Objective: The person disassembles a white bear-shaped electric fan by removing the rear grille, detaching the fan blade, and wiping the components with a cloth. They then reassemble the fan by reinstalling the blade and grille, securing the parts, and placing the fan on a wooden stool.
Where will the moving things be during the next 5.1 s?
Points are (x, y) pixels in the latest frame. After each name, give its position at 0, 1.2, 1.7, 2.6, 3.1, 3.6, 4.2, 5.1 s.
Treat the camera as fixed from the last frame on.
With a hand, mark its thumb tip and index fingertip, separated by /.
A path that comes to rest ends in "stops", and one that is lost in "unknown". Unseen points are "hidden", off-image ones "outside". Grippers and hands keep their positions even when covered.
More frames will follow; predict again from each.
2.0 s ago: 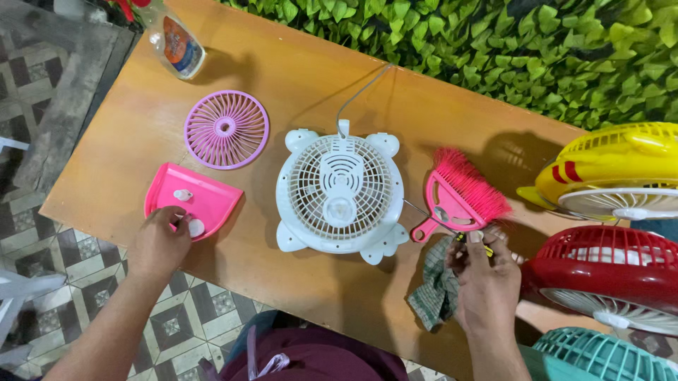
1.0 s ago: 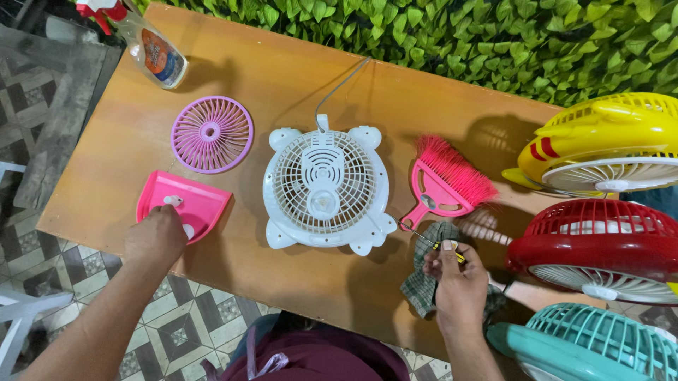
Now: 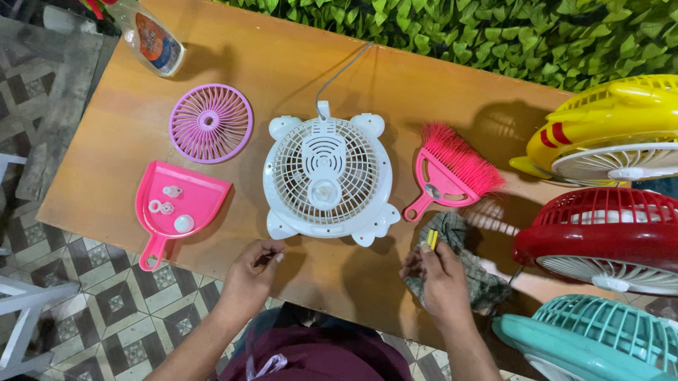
white bear-shaped fan: (327, 177) (327, 177) (327, 177) (311, 176) (298, 178) stops
yellow and black screwdriver: (432, 240) (364, 246) (347, 244) (404, 180) (354, 240) (346, 253) (360, 231) (345, 231)
left hand: (281, 257)/(282, 249) (270, 257)/(271, 252) (281, 264)/(283, 260) (272, 251)/(273, 247) (232, 199)/(230, 193) (325, 271)/(325, 261) (318, 262)/(317, 250) (320, 251)/(328, 259)
right hand: (426, 248)/(416, 254) (352, 249)/(352, 255) (333, 250)/(331, 249) (388, 186)/(400, 182) (340, 244)/(354, 250) (331, 262)/(333, 263) (342, 242)/(341, 246) (334, 238)/(340, 239)

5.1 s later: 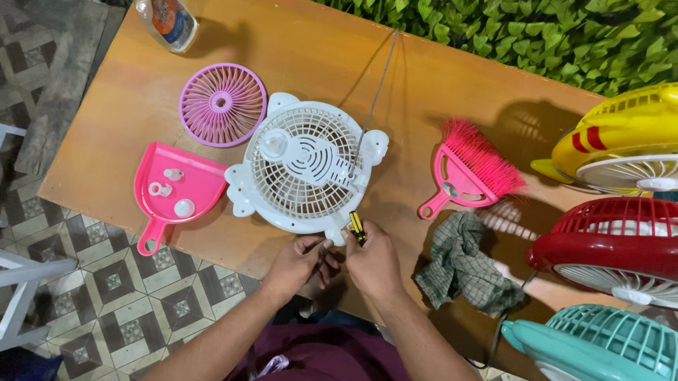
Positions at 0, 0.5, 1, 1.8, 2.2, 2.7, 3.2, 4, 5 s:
right hand: (345, 232)/(351, 232) (342, 226)/(350, 223) (350, 227)/(354, 232) (353, 226)/(368, 219) (351, 229)/(365, 217) (329, 237)/(347, 209) (327, 252)/(347, 230) (333, 239)/(352, 230) (323, 239)/(340, 226)

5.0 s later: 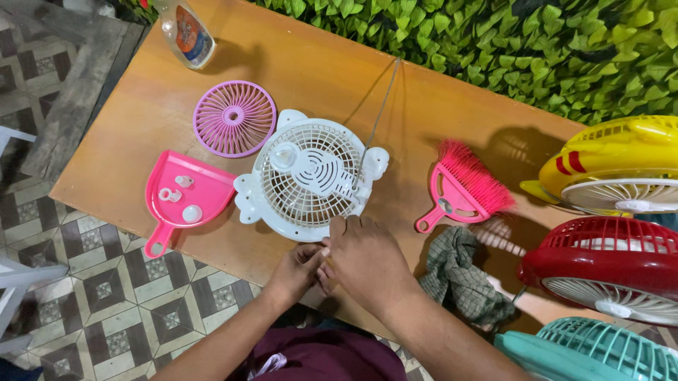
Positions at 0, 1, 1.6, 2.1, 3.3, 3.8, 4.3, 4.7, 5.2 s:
yellow and black screwdriver: hidden (414, 156) (391, 137) hidden hidden (270, 67) hidden hidden hidden
left hand: (324, 249)/(331, 259) (250, 212)/(258, 220) (248, 213)/(254, 223) (247, 214)/(253, 224) (246, 213)/(253, 224) (246, 212)/(255, 223) stops
right hand: (328, 248)/(345, 237) (411, 150)/(422, 148) (386, 146)/(406, 140) (375, 142)/(397, 151) (365, 119)/(381, 119) (262, 73)/(279, 69) (263, 83)/(278, 77) (259, 84)/(262, 69) (265, 85)/(268, 83)

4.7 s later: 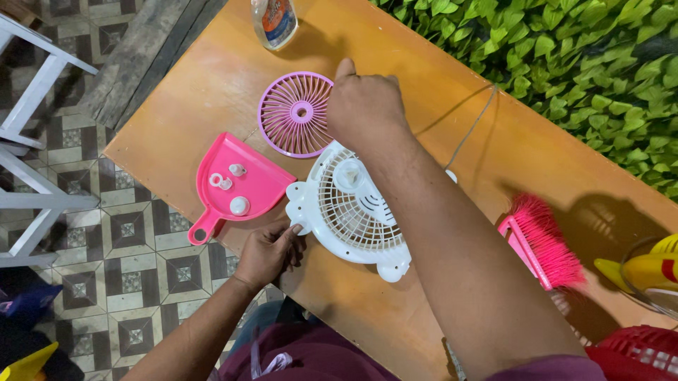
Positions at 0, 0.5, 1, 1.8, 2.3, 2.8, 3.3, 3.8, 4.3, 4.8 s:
white bear-shaped fan: (370, 199) (369, 197) (369, 199) (373, 196) (372, 199) (371, 198) (370, 194) (394, 186) (416, 173) (413, 175)
left hand: (298, 225)/(304, 238) (295, 225)/(304, 236) (292, 226)/(303, 232) (290, 232)/(301, 231) (290, 232)/(301, 234) (289, 232)/(300, 235) (288, 230)/(297, 240) (323, 231)/(326, 223) (288, 230)/(288, 216) (286, 241)/(286, 217)
right hand: (348, 102)/(354, 86) (353, 103)/(356, 101) (363, 95)/(368, 85) (304, 183)/(301, 173) (293, 201)/(290, 188) (299, 186)/(302, 173) (288, 184)/(296, 171) (348, 180)/(363, 171) (361, 191)/(375, 188) (346, 204)/(358, 194)

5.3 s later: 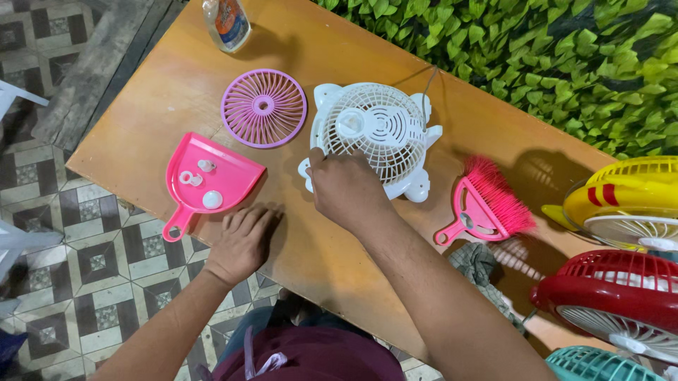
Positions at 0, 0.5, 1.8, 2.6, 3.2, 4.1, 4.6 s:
white bear-shaped fan: (370, 142) (370, 142) (387, 156) (388, 154) (391, 157) (378, 153) (355, 162)
left hand: (265, 236)/(275, 209) (290, 213)/(291, 188) (328, 200)/(332, 208) (328, 201)/(332, 204) (327, 203)/(330, 211) (327, 212)/(326, 219) (312, 219)/(315, 227)
right hand: (309, 185)/(323, 170) (308, 174)/(328, 175) (385, 220)/(400, 221) (369, 219)/(383, 216) (368, 214)/(381, 233) (429, 286)/(445, 300) (461, 291)/(500, 297)

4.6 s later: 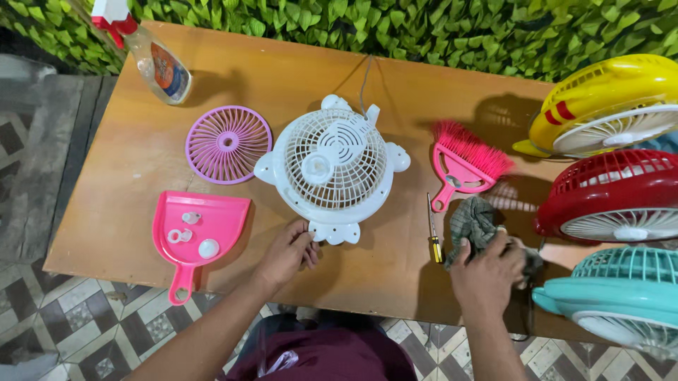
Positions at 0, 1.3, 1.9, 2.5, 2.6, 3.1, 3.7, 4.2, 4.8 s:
green checkered cloth: (480, 232) (307, 141) (308, 189) (402, 219) (430, 197) (389, 211) (393, 213) (367, 127) (383, 117)
left hand: (310, 234)/(316, 240) (309, 237)/(317, 238) (315, 237)/(324, 235) (321, 230)/(324, 238) (324, 228)/(326, 237) (323, 231)/(322, 236) (322, 235)/(321, 242) (322, 232)/(325, 237) (323, 228)/(321, 239)
right hand: (467, 245)/(500, 237) (260, 149)/(262, 132) (276, 221)/(273, 206) (395, 232)/(396, 214) (414, 206)/(433, 197) (388, 223)/(401, 196) (395, 225)/(400, 194) (321, 132)/(315, 114) (337, 104)/(345, 98)

